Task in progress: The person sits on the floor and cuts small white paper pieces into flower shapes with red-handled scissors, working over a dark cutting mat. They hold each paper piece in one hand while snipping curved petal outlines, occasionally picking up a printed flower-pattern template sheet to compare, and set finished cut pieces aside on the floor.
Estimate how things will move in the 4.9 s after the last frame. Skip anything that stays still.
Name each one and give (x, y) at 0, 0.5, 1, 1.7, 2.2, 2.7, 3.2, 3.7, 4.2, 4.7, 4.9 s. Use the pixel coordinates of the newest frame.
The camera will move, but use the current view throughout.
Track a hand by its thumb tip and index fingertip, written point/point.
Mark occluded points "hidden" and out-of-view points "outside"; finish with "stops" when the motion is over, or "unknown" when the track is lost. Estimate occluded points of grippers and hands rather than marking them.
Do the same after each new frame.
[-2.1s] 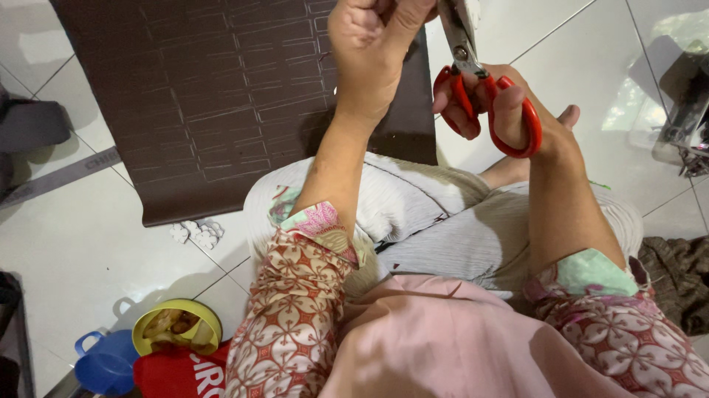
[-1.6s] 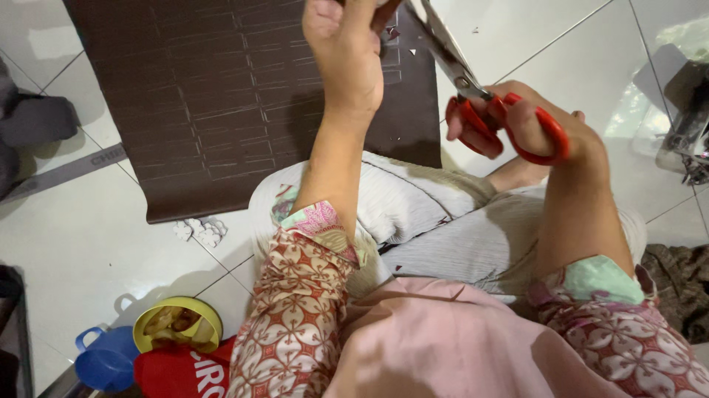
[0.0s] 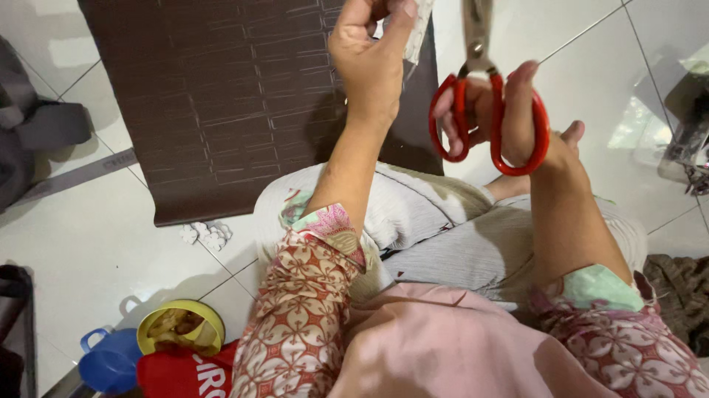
red-handled scissors: (480, 77) (461, 99) (452, 95) (461, 90) (463, 86) (467, 84) (469, 85) (474, 82) (480, 84) (572, 46) (578, 47)
flower-pattern template strip: (417, 28) (418, 36) (459, 33) (474, 35) (483, 31) (482, 29) (484, 31) (477, 23) hidden hidden hidden
white flower cutout with maroon back: hidden hidden hidden hidden (419, 15) (417, 15) (417, 17) (444, 29) (467, 40) (488, 49) (490, 45)
left hand: (411, 6)/(408, 3) (408, 11)/(405, 0) (406, 5)/(399, 3) (435, 14)/(429, 18) (440, 21)/(436, 14) (436, 21)/(435, 18) (437, 23)/(434, 23) (432, 18)/(427, 19) (419, 8)/(420, 10) (486, 66)/(489, 38) (464, 49)/(472, 46)
right hand: (548, 61)/(450, 116) (508, 86)/(435, 138) (482, 108)/(425, 131) (491, 106)/(436, 117) (506, 105)/(434, 114) (525, 107)/(438, 120) (527, 110)/(446, 120) (515, 110)/(460, 125) (476, 104)/(463, 116) (511, 52)/(523, 34) (512, 49)/(528, 33)

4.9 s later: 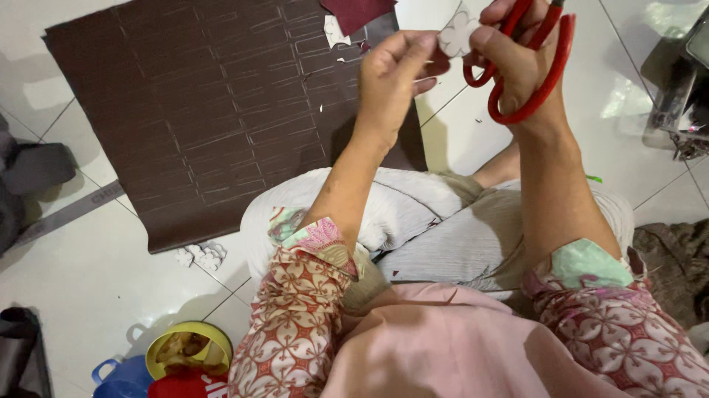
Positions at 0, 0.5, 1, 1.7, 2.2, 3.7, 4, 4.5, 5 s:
red-handled scissors: (543, 28) (495, 31) (446, 60) (440, 70) (443, 70) (510, 32) (527, 24) (522, 23) (495, 31)
white flower cutout with maroon back: (458, 35) (417, 35) (401, 15) (404, 27) (406, 28) (448, 33) (456, 33) (466, 20) (437, 30)
left hand: (432, 43)/(441, 38) (416, 35)/(414, 22) (389, 4)/(394, 14) (391, 8)/(399, 18) (391, 13)/(405, 15) (443, 39)/(437, 36) (421, 20)/(435, 31) (413, 19)/(409, 44) (435, 40)/(436, 39)
right hand: (479, 38)/(492, 20) (450, 48)/(456, 34) (450, 79)/(421, 76) (459, 100)/(418, 86) (475, 98)/(428, 93) (462, 51)/(468, 34) (474, 45)/(482, 26) (487, 28)/(481, 25) (461, 45)/(452, 46)

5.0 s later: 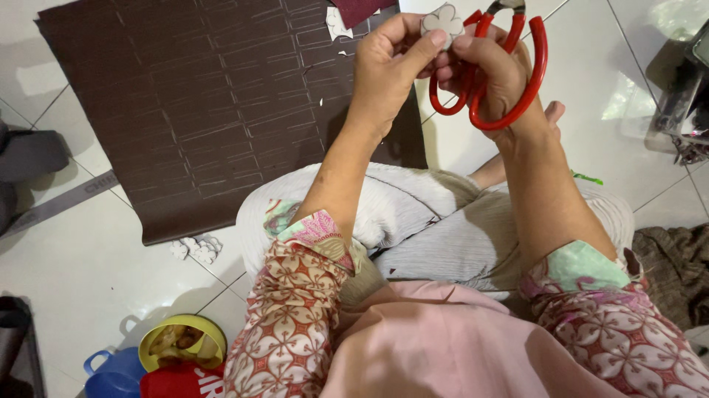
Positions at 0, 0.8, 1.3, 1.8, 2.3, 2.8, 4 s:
red-handled scissors: (501, 28) (507, 27) (528, 25) (524, 26) (520, 25) (511, 22) (447, 54)
white flower cutout with maroon back: (442, 25) (448, 32) (452, 27) (462, 36) (378, 77) (360, 72) hidden
small white patterned paper piece: (338, 23) (338, 23) (338, 23) (338, 23) (338, 23) (350, 32) outside
left hand: (440, 35)/(441, 34) (424, 19)/(441, 29) (438, 40)/(434, 34) (445, 49)/(448, 29) (376, 63)/(361, 60) (352, 34)/(337, 2) outside
right hand: (466, 41)/(457, 42) (469, 43)/(470, 38) (491, 42)/(479, 27) (483, 39)/(470, 42) (497, 21)/(482, 36) (484, 28)/(468, 37) (442, 66)/(420, 67)

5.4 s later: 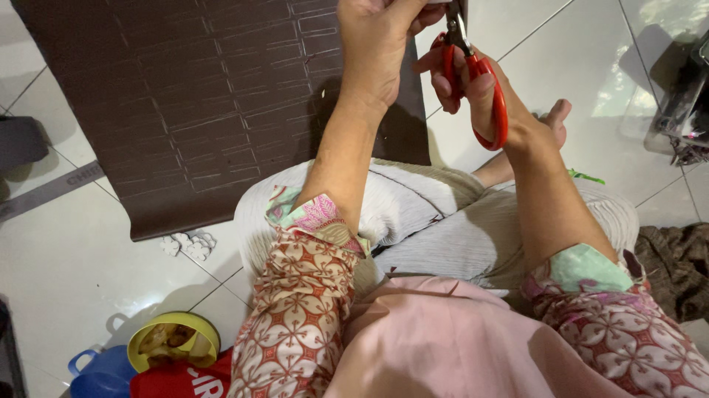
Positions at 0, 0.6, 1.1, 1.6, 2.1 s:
red-handled scissors: (463, 55) (464, 59) (472, 60) (489, 46) (479, 54)
small white patterned paper piece: (456, 9) (442, 8) (430, 7) (430, 24) (432, 21)
left hand: outside outside outside outside/(427, 1) (436, 0)/(425, 15)
right hand: (493, 82)/(423, 75) (505, 87)/(450, 87) (523, 82)/(467, 92) (509, 88)/(456, 58) (495, 99)/(450, 68)

